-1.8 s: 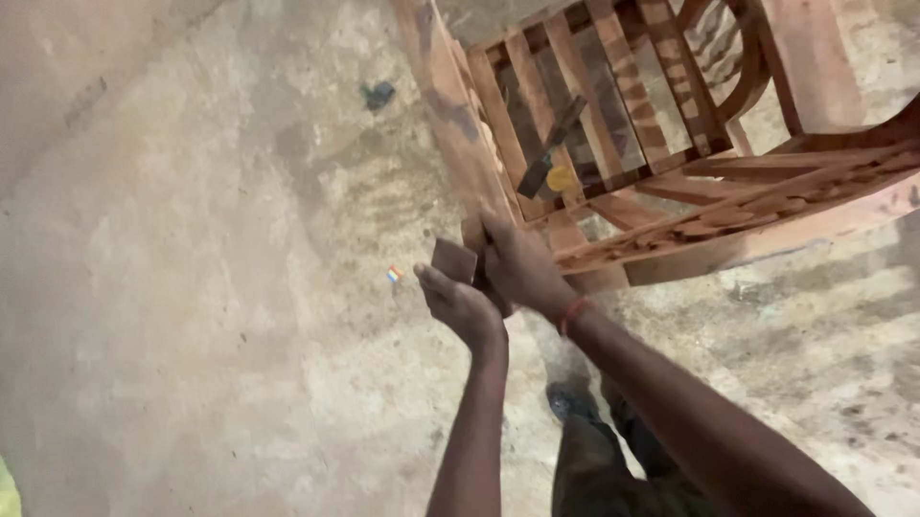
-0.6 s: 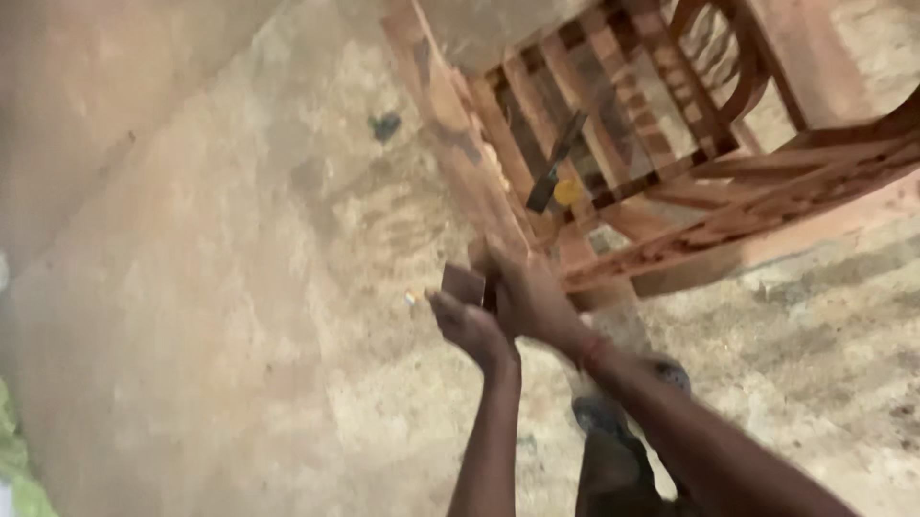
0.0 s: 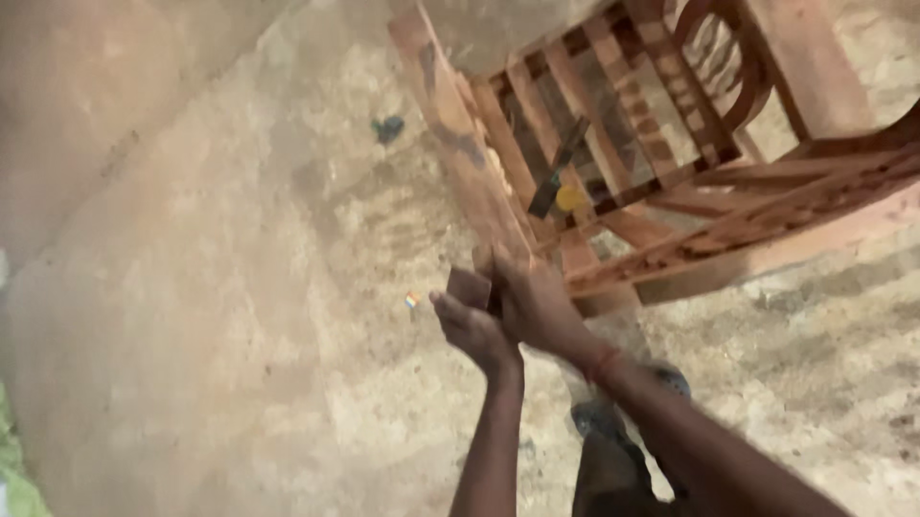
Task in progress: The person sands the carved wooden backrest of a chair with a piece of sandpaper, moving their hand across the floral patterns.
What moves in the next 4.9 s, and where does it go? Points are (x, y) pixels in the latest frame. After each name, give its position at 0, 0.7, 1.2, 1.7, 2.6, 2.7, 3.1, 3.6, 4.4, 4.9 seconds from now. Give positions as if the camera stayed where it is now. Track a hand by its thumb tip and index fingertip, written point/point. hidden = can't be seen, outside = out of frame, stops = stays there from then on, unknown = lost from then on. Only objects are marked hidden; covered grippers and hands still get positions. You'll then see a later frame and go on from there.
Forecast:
folded brown sandpaper strip: (496, 294) (498, 270) (499, 256) (505, 256) (501, 256) hidden hidden hidden (503, 250) (501, 260)
left hand: (435, 294)/(461, 284) (432, 301)/(444, 286) (435, 301)/(438, 291) (444, 301)/(453, 291) (441, 294)/(441, 287) (439, 302)/(445, 291) (454, 292)/(426, 280) (475, 282)/(422, 290) (439, 288)/(467, 279) (437, 294)/(462, 285)
right hand: (507, 284)/(492, 254) (498, 276)/(497, 280) (502, 292)/(500, 266) (498, 277)/(504, 278) (498, 291)/(503, 289) (506, 297)/(501, 299) (507, 314)/(518, 306) (495, 319)/(495, 317) (512, 267)/(490, 270) (503, 290)/(500, 281)

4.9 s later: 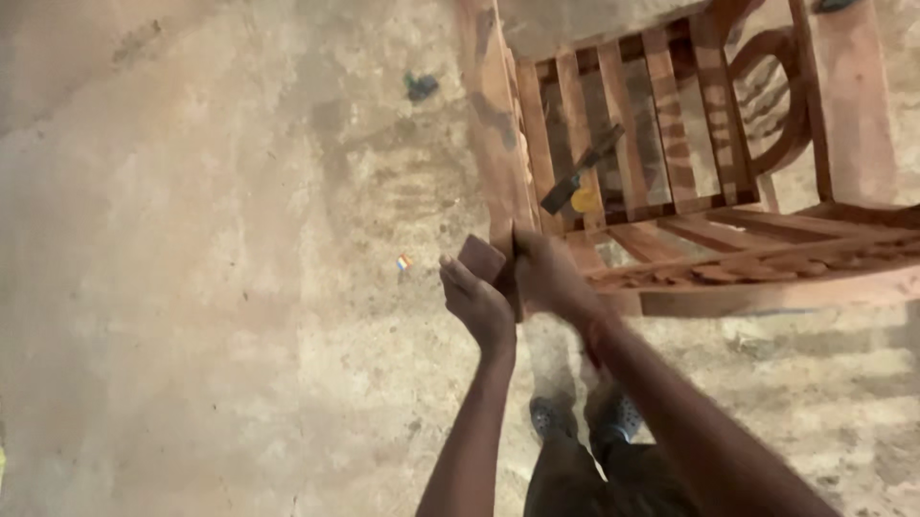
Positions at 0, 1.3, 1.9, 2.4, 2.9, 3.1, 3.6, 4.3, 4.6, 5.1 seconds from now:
square brown sandpaper piece: (482, 258) (497, 259) (501, 257) (504, 243) (498, 241) (497, 242) (491, 249) (482, 253) (475, 248) (500, 263)
folded brown sandpaper strip: (516, 244) (526, 237) (527, 234) (544, 259) (535, 236) (534, 244) (530, 265) (513, 230) (579, 240) (547, 273)
left hand: (448, 260)/(469, 259) (456, 258)/(488, 267) (459, 257)/(488, 262) (463, 242)/(494, 249) (462, 242)/(493, 247) (460, 242)/(484, 248) (454, 250)/(480, 257) (448, 254)/(467, 261) (443, 252)/(466, 262) (482, 266)/(483, 272)
right hand: (511, 273)/(509, 264) (525, 254)/(509, 257) (525, 249)/(508, 239) (531, 249)/(523, 243) (539, 266)/(541, 265) (548, 262)/(551, 264) (526, 286)/(526, 274) (518, 245)/(503, 245) (607, 273)/(586, 220) (577, 296)/(572, 278)

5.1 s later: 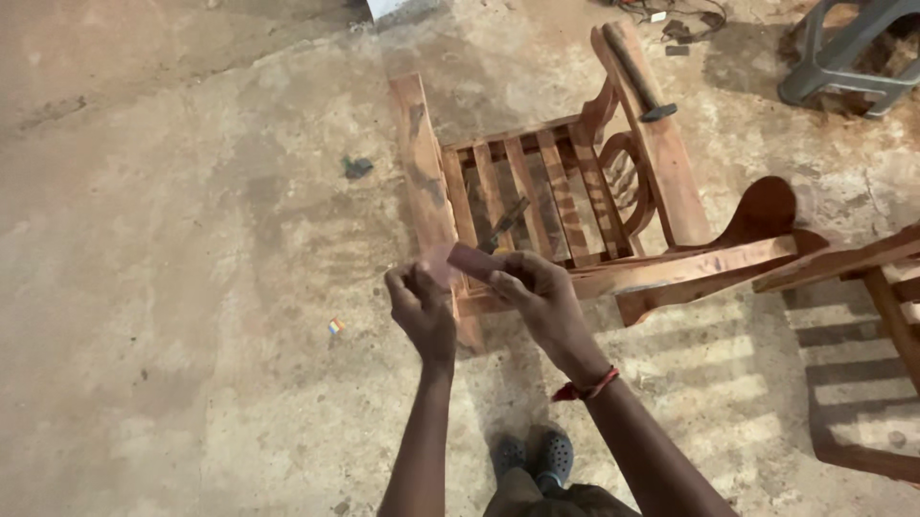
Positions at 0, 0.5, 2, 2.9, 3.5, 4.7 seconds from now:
square brown sandpaper piece: (436, 269) hidden hidden (422, 284) (423, 285) (433, 281)
left hand: (421, 270)/(422, 278) (438, 251)/(454, 253) (448, 252)/(425, 242) (429, 271)/(431, 280) (429, 276)/(444, 276) (447, 278)/(440, 274)
right hand: (497, 277)/(492, 267) (461, 281)/(463, 260) (533, 239)/(541, 215) (465, 249)/(459, 251) (460, 253)/(453, 266) (454, 254)/(452, 268)

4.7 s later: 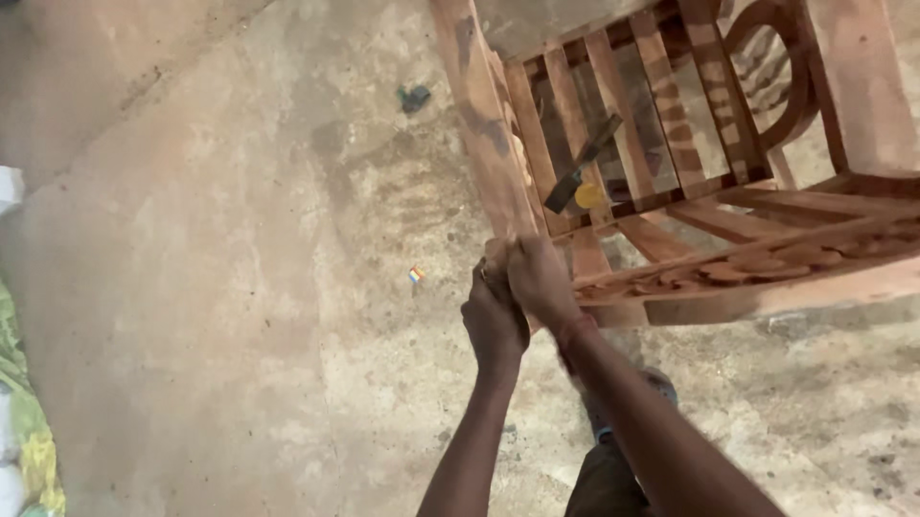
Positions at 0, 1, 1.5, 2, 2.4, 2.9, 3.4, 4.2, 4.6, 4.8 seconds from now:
square brown sandpaper piece: (484, 270) (495, 270) (480, 259) (457, 266) (460, 254) (455, 249) (461, 265) stops
folded brown sandpaper strip: hidden (532, 253) (519, 257) (506, 270) (513, 261) (508, 242) (506, 242) (501, 232) (510, 256) (506, 248)
left hand: (500, 269)/(493, 257) (501, 261)/(503, 251) (491, 259)/(488, 261) (457, 250)/(462, 258) (462, 251)/(466, 258) (458, 244)/(461, 250) (460, 247)/(468, 259) stops
right hand: (507, 236)/(506, 250) (522, 259)/(529, 265) (515, 256)/(520, 271) (513, 270)/(515, 271) (515, 269)/(511, 272) (514, 247)/(499, 260) (508, 246)/(503, 263) (502, 247)/(495, 263) (505, 253)/(503, 260) (508, 246)/(502, 260)

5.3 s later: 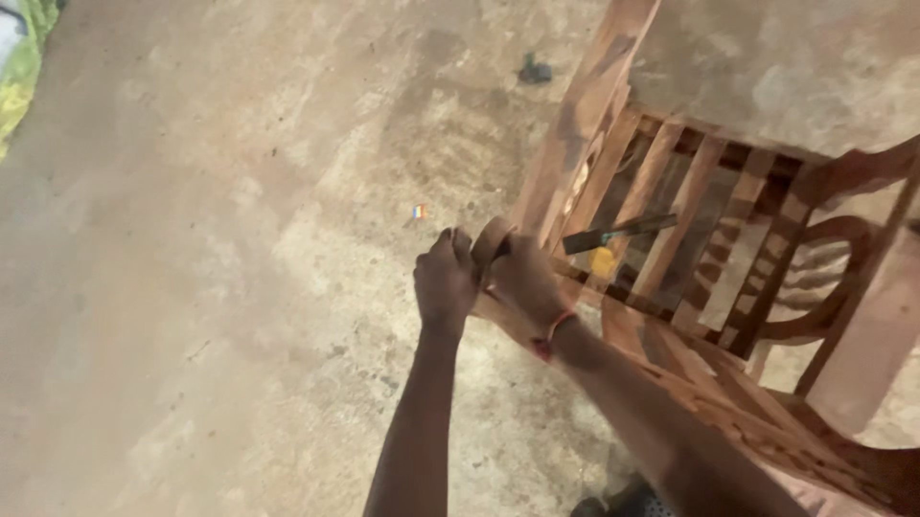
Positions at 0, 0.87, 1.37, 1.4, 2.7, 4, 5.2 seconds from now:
square brown sandpaper piece: (453, 237) (450, 244) (432, 250) (433, 252) hidden hidden hidden
folded brown sandpaper strip: (500, 250) (522, 234) (532, 228) (534, 241) (557, 347) (551, 348) hidden
left hand: (464, 232)/(467, 246) (462, 236)/(466, 248) (443, 242)/(447, 255) (443, 243)/(447, 255) (445, 233)/(440, 253) (435, 232)/(433, 250) (468, 359)/(462, 383)
right hand: (471, 277)/(464, 276) (480, 257)/(500, 253) (546, 238)/(544, 236) (546, 243)/(543, 239) (583, 370)/(543, 340) (589, 378)/(544, 341) (526, 380)/(502, 360)

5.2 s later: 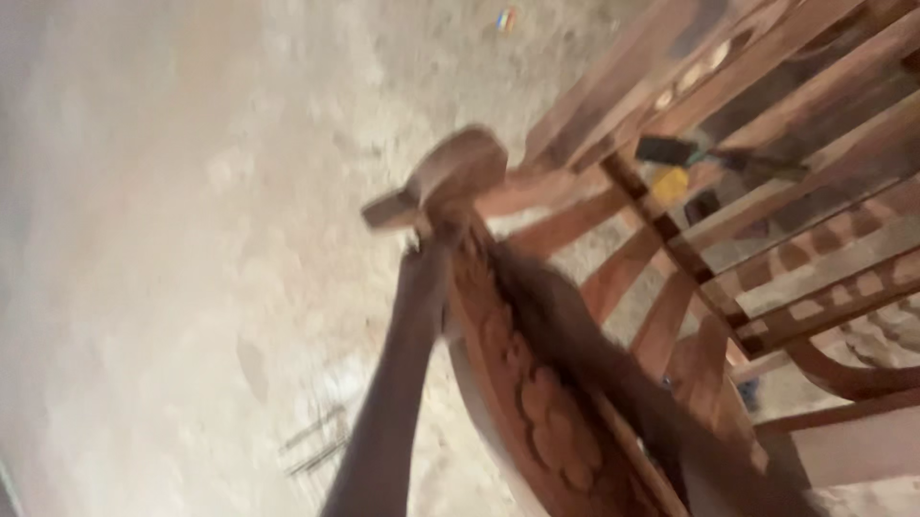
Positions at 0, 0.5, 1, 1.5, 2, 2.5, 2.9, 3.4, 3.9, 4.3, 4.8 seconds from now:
folded brown sandpaper strip: hidden hidden (617, 220) (553, 217) (517, 255) (541, 235) (541, 259) (542, 246) (560, 230) (541, 250) (538, 249)
left hand: (461, 233)/(455, 250) (465, 202)/(468, 222) (452, 211)/(454, 226) (457, 210)/(461, 226) (464, 197)/(472, 204) (468, 200)/(474, 210) (468, 205)/(474, 211) (476, 198)/(485, 209) (467, 198)/(477, 207) (477, 194)/(488, 201) (479, 196)/(488, 209)
right hand: (510, 282)/(494, 250) (513, 268)/(499, 263) (593, 254)/(580, 235) (555, 260)/(537, 226) (555, 284)/(537, 248) (565, 277)/(542, 244) (573, 293)/(550, 254) (584, 273)/(561, 249) (580, 256)/(562, 239) (580, 303)/(563, 272) (570, 279)/(549, 247)

